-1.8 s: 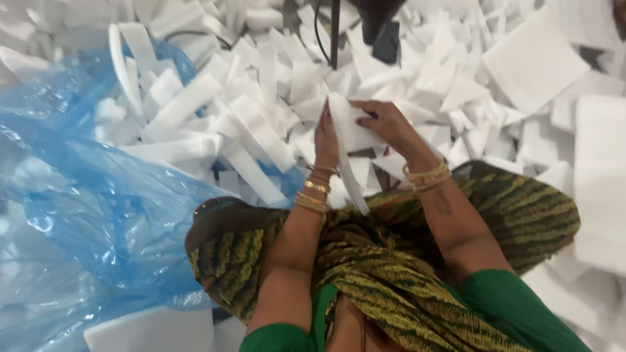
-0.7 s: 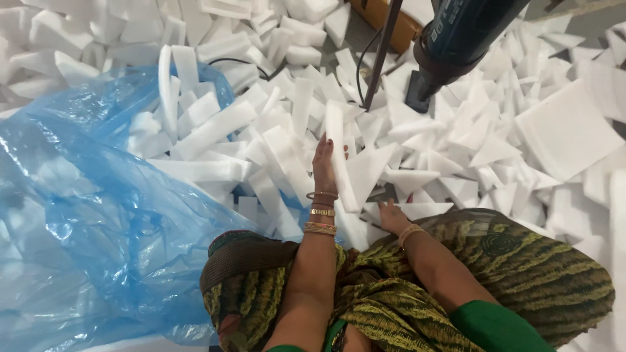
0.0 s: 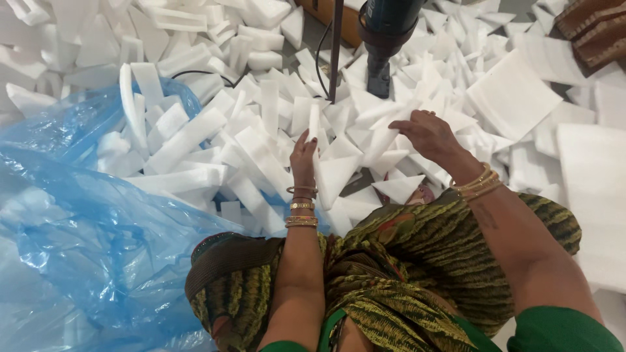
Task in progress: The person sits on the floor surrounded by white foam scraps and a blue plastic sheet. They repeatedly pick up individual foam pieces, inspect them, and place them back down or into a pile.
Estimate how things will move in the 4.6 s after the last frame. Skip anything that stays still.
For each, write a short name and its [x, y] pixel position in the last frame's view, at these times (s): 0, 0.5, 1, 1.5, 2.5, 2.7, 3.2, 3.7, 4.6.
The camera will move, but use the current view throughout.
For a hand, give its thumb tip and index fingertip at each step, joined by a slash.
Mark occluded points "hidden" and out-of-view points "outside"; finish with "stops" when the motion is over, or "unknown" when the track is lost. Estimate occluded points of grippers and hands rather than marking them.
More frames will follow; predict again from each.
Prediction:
white foam strip with attached triangle: [325, 161] [348, 166] [363, 171] [365, 169] [357, 168] [358, 168] [359, 167] [361, 166] [375, 153]
white foam triangle: [383, 135] [379, 142] [381, 142] [383, 142] [376, 139] [376, 139] [376, 139] [377, 139] [386, 118]
left hand: [315, 141]/[310, 130] [342, 141]/[340, 128] [360, 145]/[357, 128] [365, 146]/[359, 127] [350, 142]/[350, 129] [353, 143]/[351, 129] [353, 142]/[353, 128] [355, 140]/[355, 126] [361, 122]/[359, 103]
right hand: [404, 133]/[393, 128] [386, 142]/[387, 123] [389, 140]/[383, 126] [391, 135]/[384, 119] [391, 145]/[390, 132] [391, 148]/[385, 128] [392, 147]/[384, 127] [394, 148]/[383, 123] [399, 120]/[388, 98]

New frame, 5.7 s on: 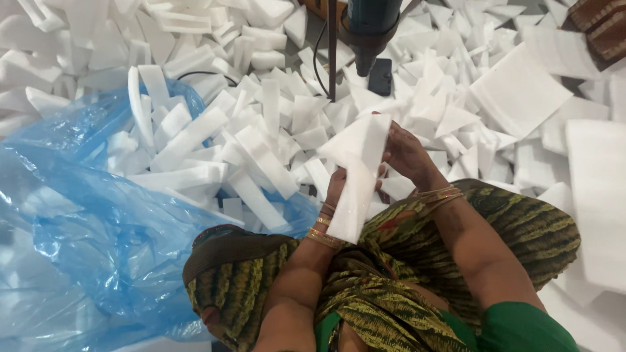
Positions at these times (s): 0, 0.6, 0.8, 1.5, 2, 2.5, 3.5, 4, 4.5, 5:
white foam strip with attached triangle: [358, 184] [359, 158] [358, 164] [360, 155] [338, 104] [361, 149] [364, 171] [351, 158] [332, 155] [359, 163]
white foam triangle: [347, 143] [368, 124] [373, 132] [376, 129] [355, 90] [376, 129] [374, 150] [360, 133] [345, 133] [371, 146]
left hand: [370, 172]/[377, 152] [349, 159]/[330, 134] [355, 160]/[343, 132] [359, 142]/[354, 115] [336, 83]/[332, 56] [358, 137]/[355, 112] [362, 162]/[361, 133] [344, 144]/[338, 119] [328, 144]/[315, 119] [357, 157]/[349, 128]
right hand: [392, 131]/[374, 118] [398, 109]/[398, 97] [382, 123]/[377, 112] [374, 110]/[364, 108] [357, 50]/[350, 49] [371, 108]/[362, 98] [384, 122]/[363, 108] [365, 152]/[362, 127] [359, 156]/[355, 133] [372, 133]/[365, 128]

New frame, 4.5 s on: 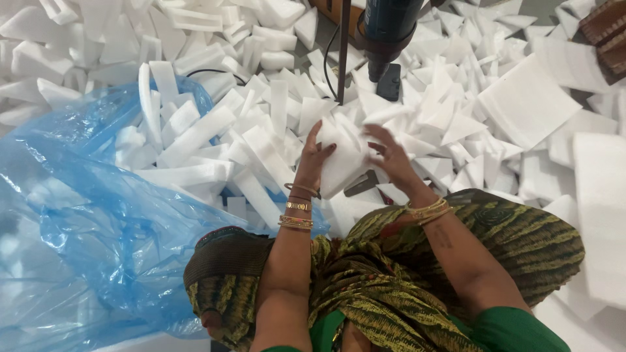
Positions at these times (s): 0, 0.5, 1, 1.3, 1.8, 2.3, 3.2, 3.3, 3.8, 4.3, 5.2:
white foam strip with attached triangle: [338, 158] [364, 167] [364, 163] [363, 132] [357, 104] [377, 165] [367, 177] [365, 176] [308, 148] hidden hidden
white foam triangle: [352, 137] [377, 151] [379, 144] [377, 114] [372, 93] hidden hidden hidden hidden hidden hidden
left hand: [335, 147]/[323, 121] [363, 161]/[356, 132] [361, 151]/[358, 125] [360, 118]/[359, 93] [355, 86]/[350, 59] [374, 157]/[370, 129] [364, 170]/[365, 142] [362, 170]/[363, 142] [305, 138]/[305, 130] [269, 135]/[234, 129] [282, 168]/[258, 157]
right hand: [365, 160]/[362, 138] [379, 138]/[372, 133] [380, 128]/[373, 125] [379, 96]/[370, 91] [371, 62]/[362, 54] [386, 133]/[374, 117] [381, 133]/[362, 128] [376, 138]/[362, 133] [361, 165]/[360, 169] [336, 218]/[336, 190] [333, 211]/[341, 200]

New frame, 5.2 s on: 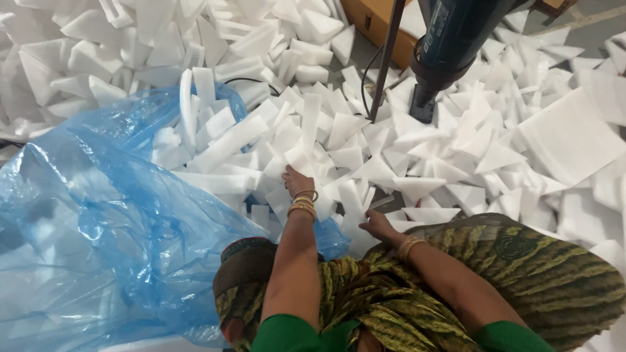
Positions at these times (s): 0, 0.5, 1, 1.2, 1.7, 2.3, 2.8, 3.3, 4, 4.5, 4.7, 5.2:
long white foam strip: [308, 171] [323, 180] [341, 167] [356, 175] [350, 188] [360, 180] [369, 190] [374, 188] [420, 137] [406, 189] [395, 196] [354, 198]
white foam triangle: [419, 187] [419, 187] [419, 187] [424, 179] [376, 173] [368, 157] [386, 167] [389, 165] [434, 120] [419, 158] [408, 166] [364, 177]
left hand: [309, 178]/[286, 166] [324, 154]/[307, 149] [330, 157]/[317, 145] [341, 162]/[337, 155] [332, 175]/[321, 162] [346, 158]/[342, 147] [372, 164]/[361, 144] [367, 160]/[364, 146] [401, 97]/[412, 98] [385, 152]/[387, 134] [378, 162]/[379, 142] [344, 156]/[343, 144]
right hand: [356, 226]/[364, 216] [367, 207]/[370, 204] [407, 189]/[411, 189] [398, 175]/[401, 171] [374, 185]/[383, 175] [378, 177]/[376, 157] [392, 171]/[391, 150] [394, 170]/[393, 150] [432, 115]/[423, 100] [421, 158]/[418, 138] [410, 165]/[407, 145] [382, 184]/[379, 173]

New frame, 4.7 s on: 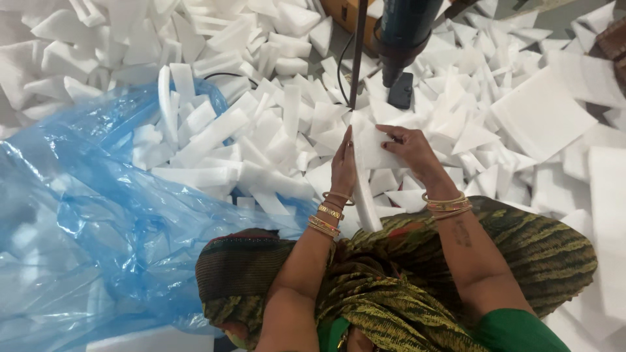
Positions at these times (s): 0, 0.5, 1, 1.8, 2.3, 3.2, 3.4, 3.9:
long white foam strip: [361, 174] [329, 183] [308, 149] [322, 159] [340, 164] [352, 165] stops
white foam triangle: [375, 145] [338, 161] [331, 152] [339, 170] [357, 178] [368, 180] stops
white foam triangle: hidden hidden hidden [384, 127] [351, 138] [367, 143] stops
left hand: [351, 145]/[351, 126] [321, 143]/[319, 131] [300, 136]/[291, 127] [320, 141]/[313, 135] [336, 143]/[332, 131] [354, 149]/[347, 133] [358, 154]/[349, 132] [356, 149]/[349, 133]
right hand: [381, 146]/[377, 127] [357, 167]/[354, 156] [357, 188]/[350, 173] [397, 138]/[405, 116] [366, 163]/[366, 150] [377, 149]/[377, 131] stops

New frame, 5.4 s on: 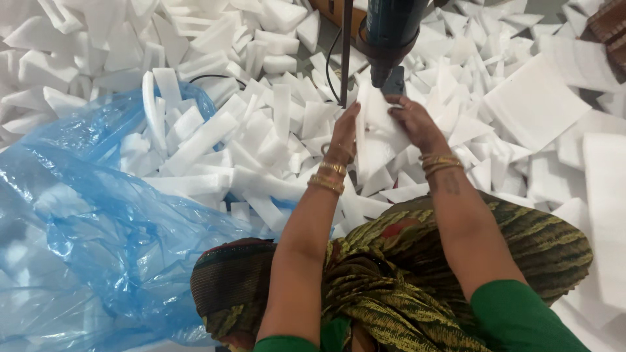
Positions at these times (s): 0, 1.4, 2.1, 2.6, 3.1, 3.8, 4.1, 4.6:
long white foam strip: [361, 137] [352, 185] [392, 164] [380, 173] [379, 187] [370, 143] [357, 124] [380, 176]
white foam triangle: [375, 155] [377, 197] [368, 186] [367, 170] [369, 178] [359, 136] [351, 117] [375, 168]
white foam triangle: [379, 112] [375, 157] [372, 143] [385, 142] [388, 158] [379, 115] [371, 102] [390, 152]
left hand: [358, 106]/[363, 102] [356, 164]/[349, 142] [342, 163]/[353, 161] [362, 171]/[351, 142] [369, 176]/[362, 148] [357, 122]/[356, 100] [348, 102]/[346, 80] [369, 163]/[365, 138]
right hand: [391, 113]/[383, 102] [397, 130]/[384, 124] [411, 124]/[398, 114] [400, 131]/[400, 119] [382, 139]/[374, 137] [373, 99]/[365, 98] [368, 77]/[358, 74] [380, 133]/[368, 121]

